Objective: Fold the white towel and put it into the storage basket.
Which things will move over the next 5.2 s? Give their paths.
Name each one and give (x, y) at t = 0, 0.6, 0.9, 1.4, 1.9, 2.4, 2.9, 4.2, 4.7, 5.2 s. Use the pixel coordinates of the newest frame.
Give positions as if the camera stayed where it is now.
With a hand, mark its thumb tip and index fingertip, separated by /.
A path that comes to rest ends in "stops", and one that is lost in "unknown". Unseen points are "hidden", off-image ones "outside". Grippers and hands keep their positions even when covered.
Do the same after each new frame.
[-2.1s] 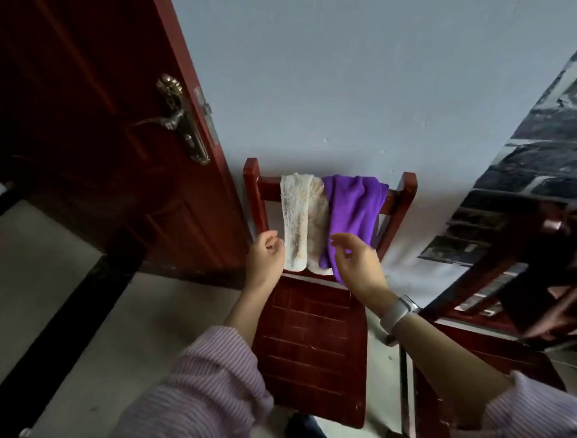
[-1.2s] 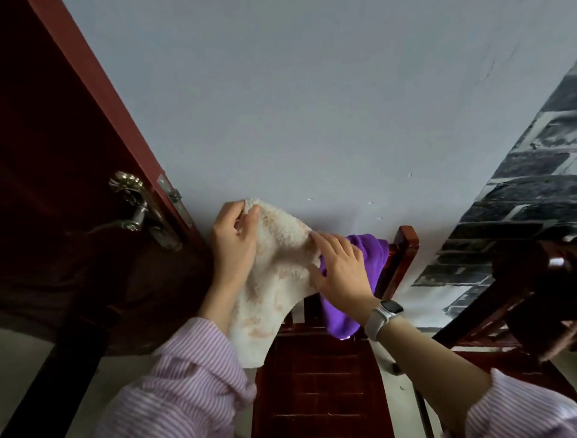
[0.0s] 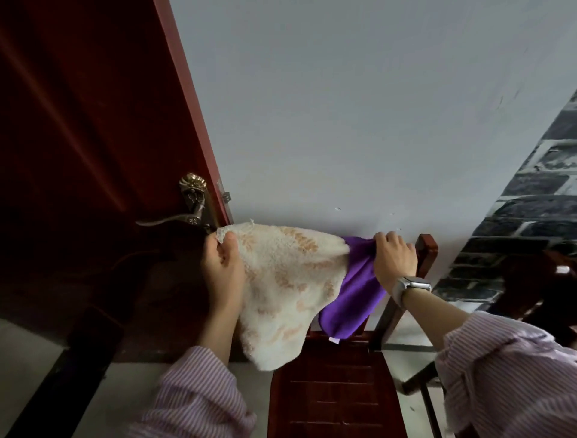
white towel with orange pattern: (281, 284) (297, 279) (275, 260) (259, 278) (267, 337) (315, 375) outside (333, 420) (338, 415) (354, 427)
purple towel: (354, 289) (376, 328) stops
left hand: (229, 231)/(233, 233) (255, 232)/(243, 225) (215, 205)/(219, 199) (246, 226)/(240, 216) (185, 285)/(177, 279) (272, 433)/outside (282, 433)/outside outside (280, 433)/(276, 430) outside/(297, 427)
right hand: (386, 250)/(382, 241) (361, 269)/(353, 238) (352, 271)/(349, 244) (289, 283)/(293, 267) (337, 280)/(330, 250) outside outside outside outside outside

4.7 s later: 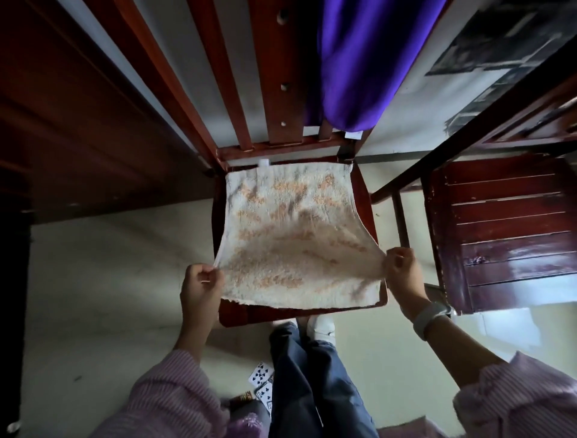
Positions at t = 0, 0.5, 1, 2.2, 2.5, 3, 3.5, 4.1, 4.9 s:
white towel with orange pattern: (296, 239) (314, 252) (298, 214) (305, 261) (307, 260) (302, 250) (305, 255) stops
left hand: (221, 270)/(215, 268) (234, 294)/(231, 267) (146, 164)/(144, 141) (247, 223)/(249, 211) (249, 212)/(247, 208) (236, 185)/(235, 184) (240, 186)/(230, 178) (238, 217)/(240, 223) (240, 210)/(235, 209)
right hand: (388, 254)/(387, 250) (424, 284)/(417, 256) (479, 152)/(471, 139) (357, 217)/(352, 203) (357, 202)/(359, 198) (368, 177)/(362, 175) (359, 182)/(362, 176) (362, 213)/(361, 224) (359, 200)/(362, 207)

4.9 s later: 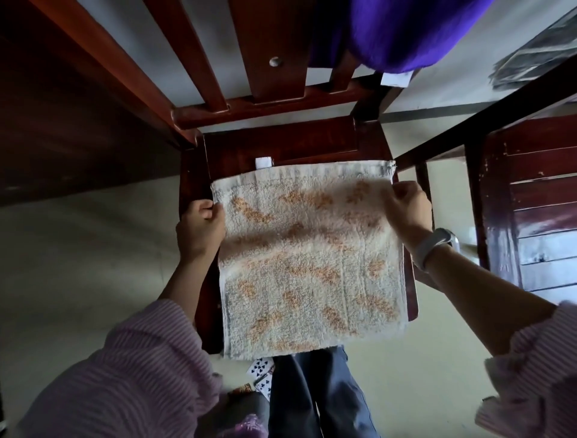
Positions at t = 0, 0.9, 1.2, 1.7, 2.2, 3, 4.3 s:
white towel with orange pattern: (309, 257) (309, 255) (309, 256) (310, 258) (310, 261) (316, 279) (306, 222)
left hand: (217, 201)/(211, 198) (234, 285)/(218, 276) (228, 306)/(223, 306) (231, 340)/(235, 360) (230, 367)/(235, 365) (231, 378)/(233, 377) (216, 184)/(214, 183)
right hand: (385, 182)/(387, 190) (391, 267)/(397, 268) (398, 299)/(401, 307) (391, 323)/(398, 333) (398, 344)/(396, 329) (419, 346)/(415, 351) (394, 172)/(389, 172)

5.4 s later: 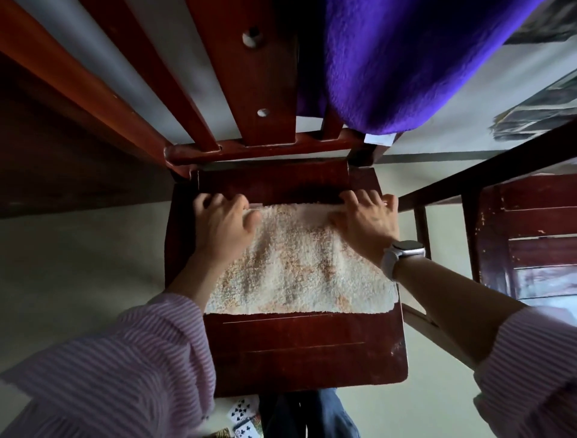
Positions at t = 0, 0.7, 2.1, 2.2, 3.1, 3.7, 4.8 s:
white towel with orange pattern: (299, 259) (291, 259) (230, 259) (218, 270) (231, 260) (232, 258) hidden
left hand: (254, 207)/(239, 212) (258, 269)/(251, 237) (186, 238)/(219, 252) (175, 243)/(209, 250) (225, 270)/(223, 242) (226, 262)/(203, 230) outside/(560, 374)
right hand: (333, 213)/(344, 193) (316, 272)/(312, 240) (222, 301)/(228, 274) (231, 292)/(231, 263) (251, 278)/(249, 247) (267, 268)/(285, 224) outside

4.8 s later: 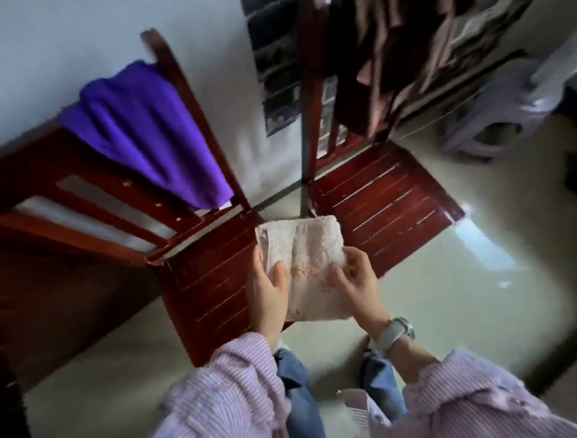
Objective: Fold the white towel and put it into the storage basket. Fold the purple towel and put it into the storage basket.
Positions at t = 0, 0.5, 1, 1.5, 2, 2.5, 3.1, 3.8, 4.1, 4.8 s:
white towel with orange pattern: (303, 268) outside outside outside outside outside outside outside hidden hidden
left hand: (275, 264)/(253, 246) outside outside outside outside outside outside outside outside outside/(576, 373)
right hand: (326, 264)/(334, 247) outside outside outside outside outside outside outside outside outside/(570, 301)

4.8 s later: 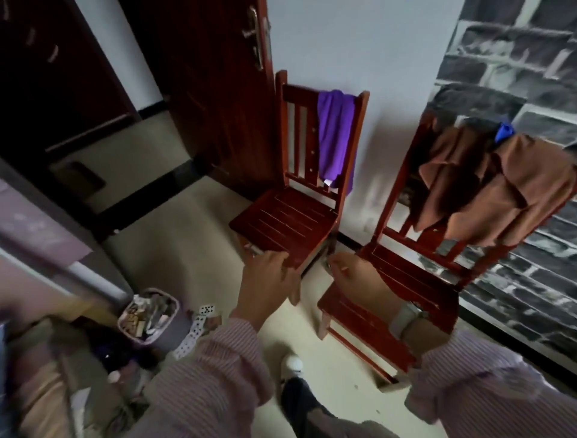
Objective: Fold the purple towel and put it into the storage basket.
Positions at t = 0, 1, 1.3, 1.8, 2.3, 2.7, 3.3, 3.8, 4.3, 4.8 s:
purple towel: (334, 135) (334, 135) (333, 134) (325, 64) (312, 136) (300, 117) (264, 185) (299, 160) (296, 164) (297, 171)
left hand: (294, 266)/(288, 259) (292, 95)/(300, 85) (301, 105)/(309, 91) (313, 52)/(318, 33) (290, 122)/(297, 121) (278, 107)/(285, 106) (256, 131)/(263, 124) (290, 107)/(294, 97) (279, 101)/(281, 103) (275, 111)/(278, 111)
right hand: (332, 266)/(325, 262) (329, 98)/(338, 89) (339, 98)/(341, 96) (342, 21)/(335, 10) (308, 156)/(304, 152) (304, 154)/(317, 150) (287, 166)/(283, 161) (297, 167)/(317, 159) (318, 150)/(325, 151) (330, 192)/(331, 196)

